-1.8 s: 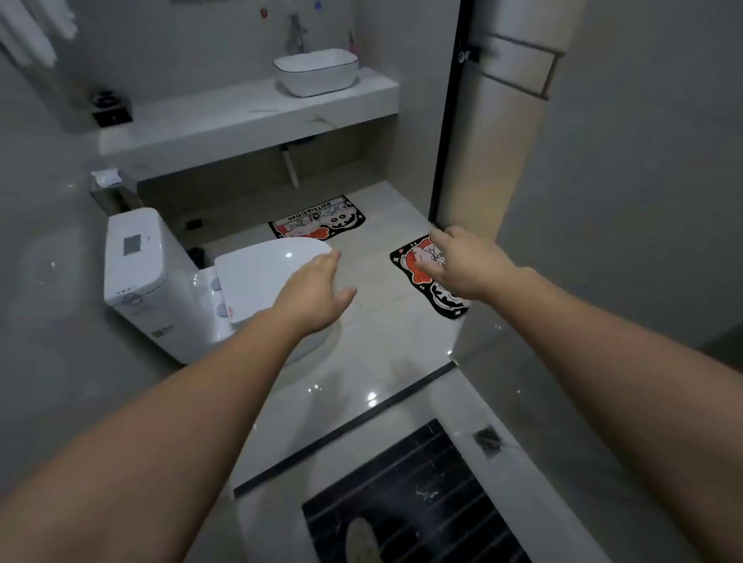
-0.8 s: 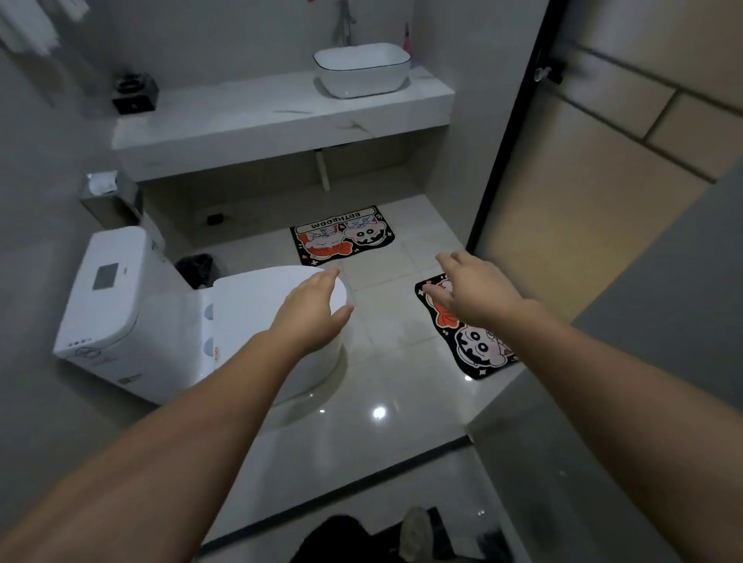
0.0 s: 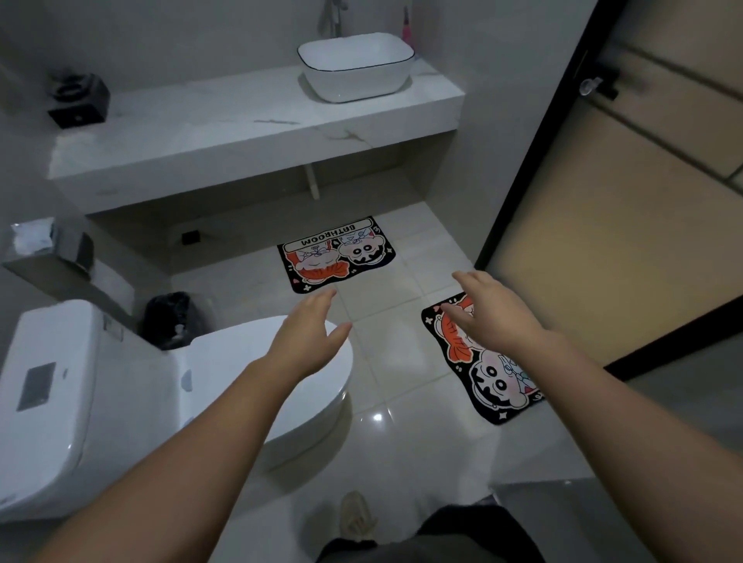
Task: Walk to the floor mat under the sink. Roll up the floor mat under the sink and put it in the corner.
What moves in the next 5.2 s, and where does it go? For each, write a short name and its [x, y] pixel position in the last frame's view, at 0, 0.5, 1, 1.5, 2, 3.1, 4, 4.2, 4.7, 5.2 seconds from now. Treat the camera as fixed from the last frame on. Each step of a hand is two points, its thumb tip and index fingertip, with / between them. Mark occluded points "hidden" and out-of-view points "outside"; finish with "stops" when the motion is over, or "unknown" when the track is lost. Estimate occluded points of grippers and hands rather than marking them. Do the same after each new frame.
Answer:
cartoon bathroom floor mat: [337, 253] [337, 253] [337, 253] [337, 253] [337, 253] [337, 253] [337, 253] [344, 255] [342, 253] [354, 241]
left hand: [350, 317]/[333, 281] [363, 253]/[348, 230] [377, 199]/[361, 185] [340, 161]/[329, 151] [329, 146]/[322, 139] [332, 209]/[330, 203] [343, 232]/[345, 224] [344, 234]/[347, 224] [341, 230]/[343, 222] [351, 222]/[347, 206]
right hand: [444, 301]/[455, 269] [439, 234]/[443, 210] [442, 177]/[439, 164] [398, 140]/[398, 133] [380, 133]/[381, 131] [361, 209]/[360, 208] [376, 242]/[379, 238] [376, 241]/[380, 238] [371, 235]/[373, 231] [361, 213]/[349, 207]

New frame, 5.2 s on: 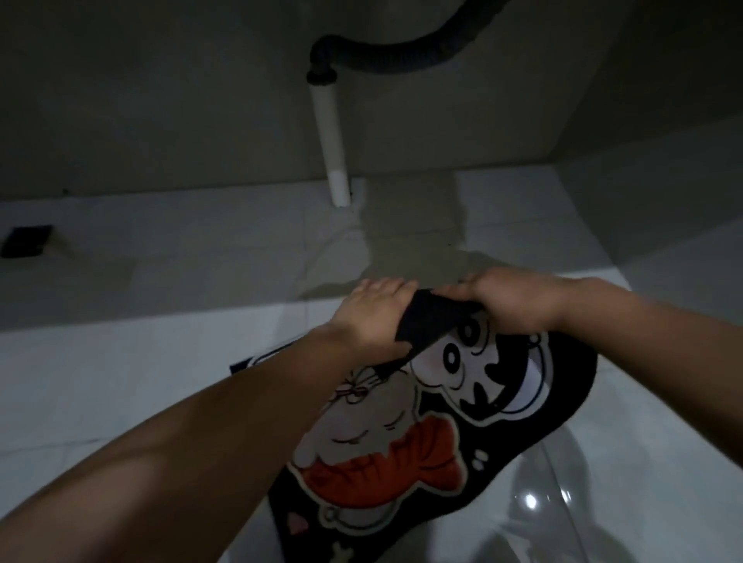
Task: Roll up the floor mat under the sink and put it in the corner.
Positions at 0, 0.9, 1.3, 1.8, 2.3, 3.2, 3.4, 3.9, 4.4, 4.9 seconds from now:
cartoon bathroom floor mat: [409, 400] [437, 393] [445, 377] [433, 387] [422, 384] [430, 375] [427, 376] [422, 375] [423, 373] [421, 366]
left hand: [414, 343]/[415, 275] [333, 296]/[371, 308] [365, 255]/[384, 253] [377, 290]/[402, 265] [418, 288]/[402, 278] [361, 270]/[385, 255] [371, 291]/[386, 266] [393, 289]/[401, 275] [397, 322]/[413, 287] [403, 327]/[407, 291]
right hand: [466, 325]/[420, 286] [495, 290]/[463, 289] [493, 267]/[449, 204] [508, 271]/[453, 235] [511, 287]/[433, 255] [471, 276]/[436, 218] [466, 290]/[441, 239] [456, 290]/[432, 249] [437, 288]/[407, 261] [455, 294]/[451, 277]

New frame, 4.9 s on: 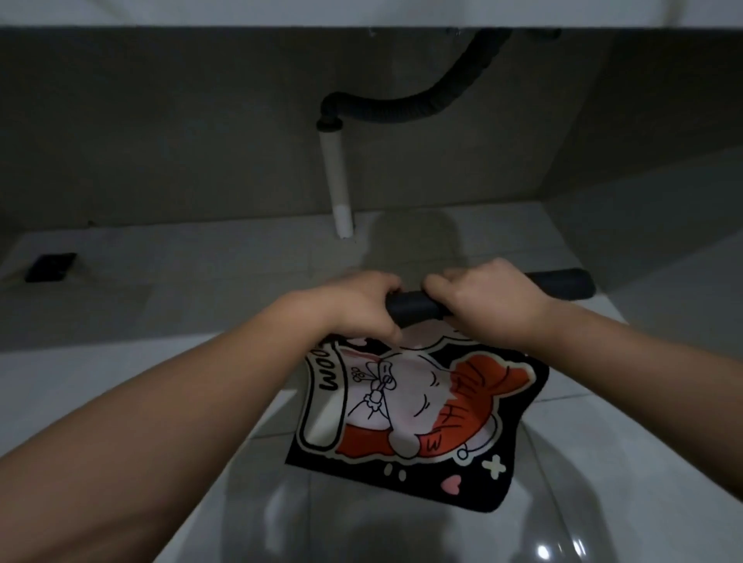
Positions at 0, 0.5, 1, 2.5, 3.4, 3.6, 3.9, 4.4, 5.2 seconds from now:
cartoon bathroom floor mat: [416, 369] [401, 364] [402, 354] [418, 339] [418, 337] [419, 330] [412, 333] stops
left hand: [400, 337]/[404, 305] [404, 321]/[403, 294] [403, 310]/[410, 290] [409, 341]/[407, 306] [406, 333]/[408, 308] [410, 332]/[409, 302] [408, 358]/[400, 331] [405, 356]/[397, 322] [404, 366]/[397, 336]
right hand: [447, 308]/[443, 292] [437, 324]/[423, 311] [428, 342]/[420, 317] [432, 328]/[417, 304] [426, 352]/[421, 321] [429, 340]/[426, 319] [441, 338]/[434, 316] [431, 334]/[425, 311] [437, 346]/[426, 320]

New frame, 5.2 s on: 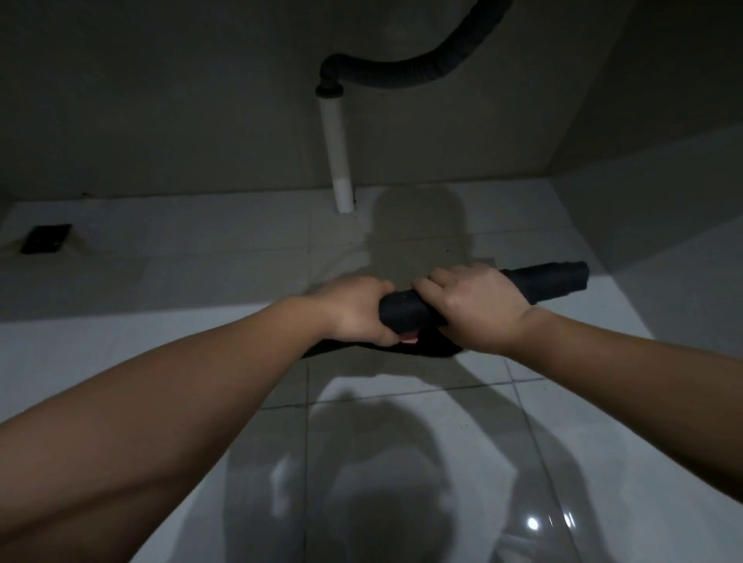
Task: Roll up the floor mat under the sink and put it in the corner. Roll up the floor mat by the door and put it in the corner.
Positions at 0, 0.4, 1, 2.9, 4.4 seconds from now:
cartoon bathroom floor mat: [406, 311] [409, 309] [464, 320] [650, 242] [719, 307]
left hand: [401, 341]/[394, 310] [395, 321]/[398, 288] [438, 324]/[451, 303] [618, 301]/[611, 271] outside
right hand: [435, 320]/[425, 294] [433, 331]/[432, 308] [499, 364]/[478, 332] [637, 336]/[626, 339] outside

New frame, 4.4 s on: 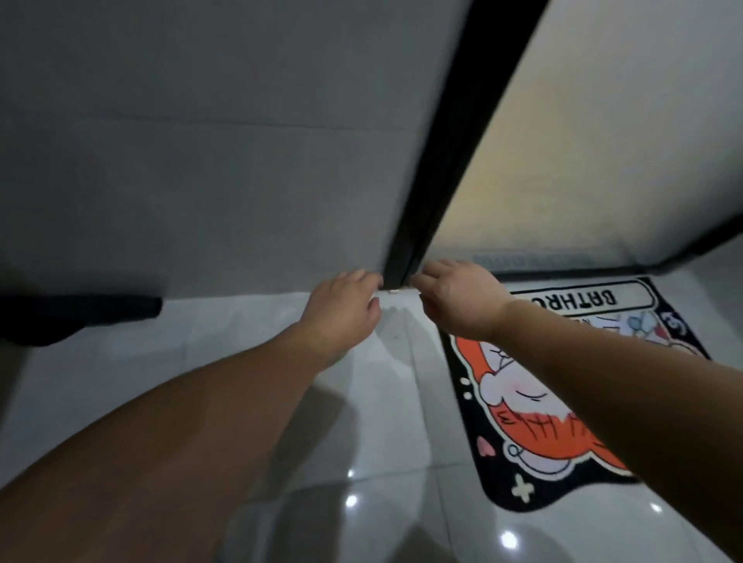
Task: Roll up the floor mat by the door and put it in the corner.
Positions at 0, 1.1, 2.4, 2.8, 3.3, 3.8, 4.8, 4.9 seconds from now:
cartoon bathroom floor mat: [563, 392] [625, 380] [659, 391] [709, 396] [741, 398] [732, 395] [714, 396] [717, 399]
left hand: [378, 292]/[381, 274] [693, 323]/[686, 314] [731, 342]/[742, 319] outside outside outside outside outside
right hand: [436, 304]/[429, 295] [733, 375]/[727, 368] outside outside outside outside outside outside

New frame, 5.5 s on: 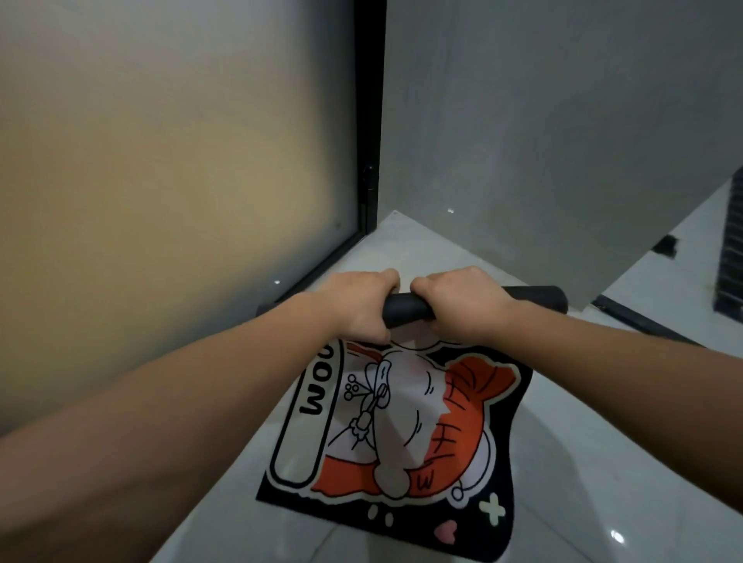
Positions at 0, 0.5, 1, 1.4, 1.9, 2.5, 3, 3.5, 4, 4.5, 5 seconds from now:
cartoon bathroom floor mat: [401, 389] [398, 381] [393, 375] [410, 367] [413, 357] [406, 344] [399, 335] [400, 326] [399, 317] [404, 313] [400, 309]
left hand: [387, 328]/[392, 295] [390, 318]/[397, 291] [388, 310]/[392, 290] [390, 331]/[394, 310] [402, 338]/[401, 306] [393, 323]/[398, 294] [382, 313]/[389, 291] [381, 312]/[386, 292] [383, 338]/[389, 302] [381, 333]/[387, 279] [376, 321]/[388, 280]
right hand: [422, 303]/[416, 292] [427, 317]/[417, 300] [422, 335]/[412, 310] [422, 319]/[416, 301] [425, 325]/[416, 306] [422, 318]/[415, 302] [419, 341]/[406, 309] [417, 326]/[405, 302] [416, 310]/[407, 292] [425, 312]/[416, 289] [418, 319]/[413, 296]

